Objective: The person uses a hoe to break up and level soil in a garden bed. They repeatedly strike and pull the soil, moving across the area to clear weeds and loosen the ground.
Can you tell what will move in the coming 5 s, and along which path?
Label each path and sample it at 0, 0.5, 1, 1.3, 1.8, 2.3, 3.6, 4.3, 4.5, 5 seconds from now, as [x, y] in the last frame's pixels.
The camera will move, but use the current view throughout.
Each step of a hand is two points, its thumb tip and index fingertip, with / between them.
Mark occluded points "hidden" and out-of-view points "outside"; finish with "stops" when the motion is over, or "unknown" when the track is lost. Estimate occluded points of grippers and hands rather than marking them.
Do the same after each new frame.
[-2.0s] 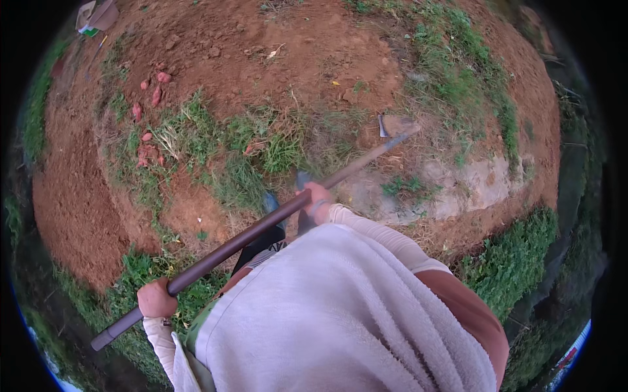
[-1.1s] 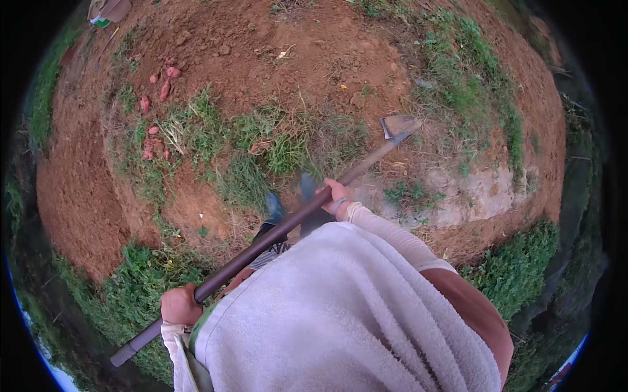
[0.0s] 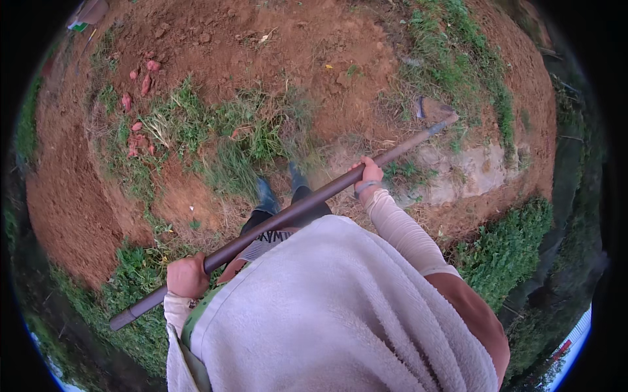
long-handled garden hoe: [309, 202] [266, 214] [279, 212] [212, 203] [300, 197] [283, 190] [342, 172] [287, 201] [327, 183] [292, 199]
left hand: [202, 269]/[199, 265] [153, 296]/[152, 292] [172, 284]/[173, 280] [59, 303]/[56, 292] [171, 236]/[172, 232] [100, 206]/[98, 200] [233, 255]/[220, 254] [172, 292]/[171, 284] [202, 270]/[199, 265] [178, 288]/[177, 284]
right hand: [362, 157]/[363, 161] [301, 178]/[301, 181] [326, 168]/[325, 171] [233, 175]/[234, 181] [347, 174]/[346, 177] [337, 176]/[332, 178] [353, 148]/[352, 152] [297, 179]/[300, 181] [348, 155]/[348, 159] [310, 172]/[311, 174]

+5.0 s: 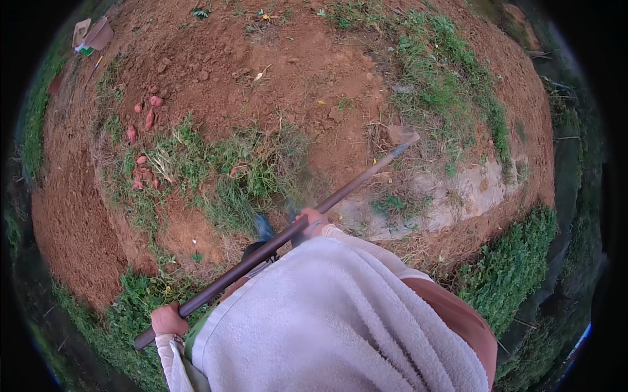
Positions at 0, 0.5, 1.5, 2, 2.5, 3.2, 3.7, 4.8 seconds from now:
long-handled garden hoe: [285, 236] [310, 215] [279, 238] [314, 216] [271, 232] [221, 237] [310, 222] [309, 197]
left hand: [179, 316]/[178, 312] [218, 299]/[204, 299] [177, 319]/[176, 315] [230, 290]/[216, 289] [176, 329]/[175, 324] [90, 341]/[88, 337] [202, 291]/[200, 287] [208, 295]/[204, 293]
right hand: [303, 210]/[305, 212] [352, 164]/[354, 169] [295, 211]/[296, 214] [357, 169]/[356, 174] [291, 199]/[294, 202] [238, 208]/[242, 212] [352, 182]/[353, 184] [339, 153]/[341, 158]

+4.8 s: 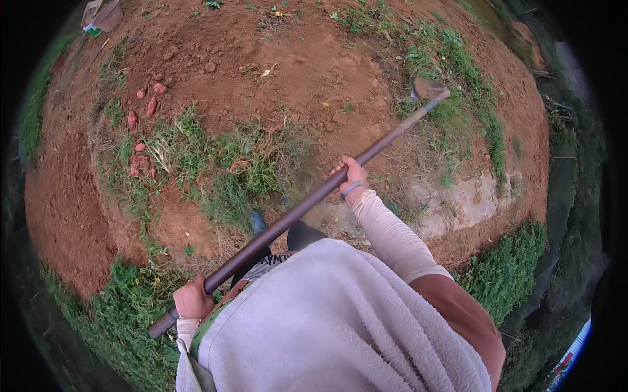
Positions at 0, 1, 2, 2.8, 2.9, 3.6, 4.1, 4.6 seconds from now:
long-handled garden hoe: [314, 198] [286, 224] [216, 265] [215, 193] [207, 194] [501, 158] [490, 141] [478, 125]
left hand: [205, 291]/[201, 288] [223, 323]/[209, 327] [120, 373]/[116, 372] [152, 202]/[150, 203] [157, 199]/[155, 200] [225, 324]/[228, 293] [254, 322]/[250, 284] [250, 314]/[250, 275]
right hand: [344, 157]/[346, 162] [304, 179]/[306, 181] [242, 223]/[245, 225] [243, 205]/[230, 163] [235, 206]/[220, 171] [596, 149]/[597, 154] unknown

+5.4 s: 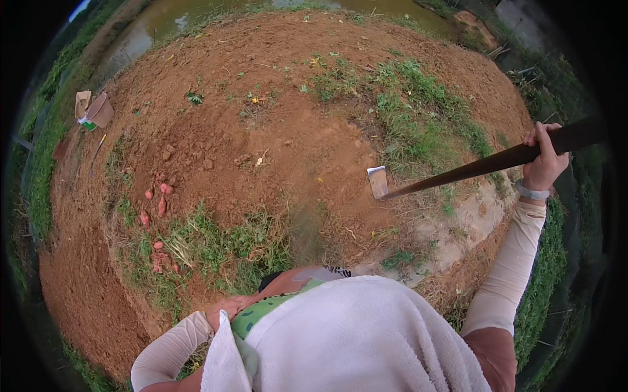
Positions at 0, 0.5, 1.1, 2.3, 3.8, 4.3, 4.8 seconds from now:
long-handled garden hoe: [471, 170] [499, 199] [500, 197] [474, 180] [460, 182] stops
left hand: [243, 327]/[257, 306] [227, 297]/[240, 289] [233, 277]/[244, 269] [262, 243]/[295, 203] [220, 223]/[212, 247] [234, 212]/[221, 235] [241, 207]/[227, 229]
right hand: [540, 125]/[547, 125] [552, 185]/[562, 190] [552, 183]/[560, 186] [546, 145]/[553, 146] [534, 136]/[543, 135] stops

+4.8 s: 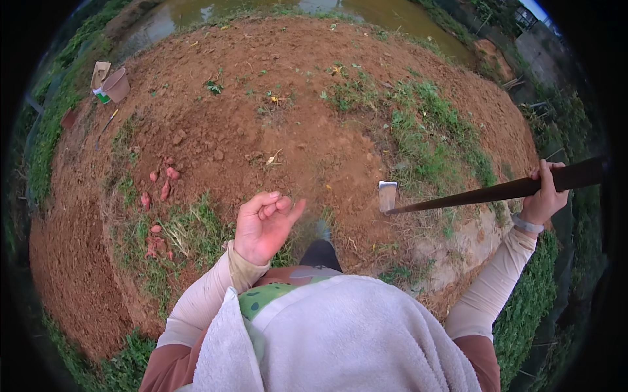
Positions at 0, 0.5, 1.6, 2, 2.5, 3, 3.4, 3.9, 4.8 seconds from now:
long-handled garden hoe: [476, 196] [476, 196] [478, 198] [478, 197] [479, 199] [480, 197] [476, 196] [393, 124] [293, 227]
left hand: [274, 192]/[255, 212] [274, 192]/[256, 214] [284, 199]/[266, 219] [284, 195]/[269, 216] [274, 190]/[270, 215] [270, 191]/[277, 199] [269, 194]/[274, 205] [320, 239]/[328, 226] [190, 241]/[195, 235]
right hand: [545, 163]/[552, 163] [546, 163]/[552, 163] [547, 165]/[555, 165] [547, 163]/[554, 164] [545, 163]/[553, 163] [544, 163]/[553, 162] [542, 154]/[550, 156] [381, 135]/[390, 127] [337, 217]/[335, 222]

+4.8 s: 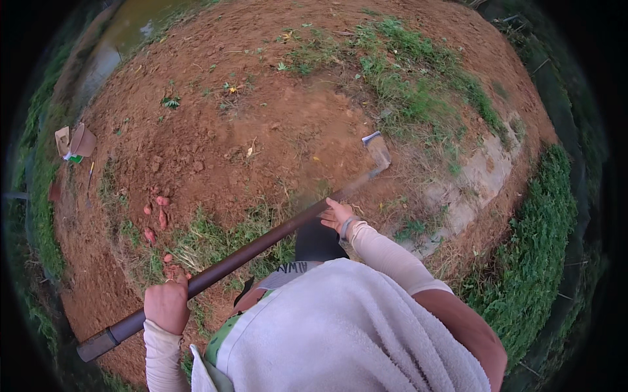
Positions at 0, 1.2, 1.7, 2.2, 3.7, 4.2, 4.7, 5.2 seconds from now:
long-handled garden hoe: [275, 235] [276, 227] [263, 236] [330, 140] [328, 207] [367, 223] [392, 192] [391, 172]
left hand: [176, 296]/[177, 290] [232, 373]/[227, 370] outside [282, 255]/[265, 257] [213, 352]/[214, 346] [278, 368]/[278, 366] [323, 308]/[325, 303] [334, 274]/[329, 269]
right hand: [325, 201]/[325, 205] [281, 191]/[283, 192] [254, 232]/[256, 231] [339, 98]/[344, 102] [322, 188]/[323, 192] [363, 194]/[364, 195] [391, 163]/[389, 166] [387, 152]/[388, 154]

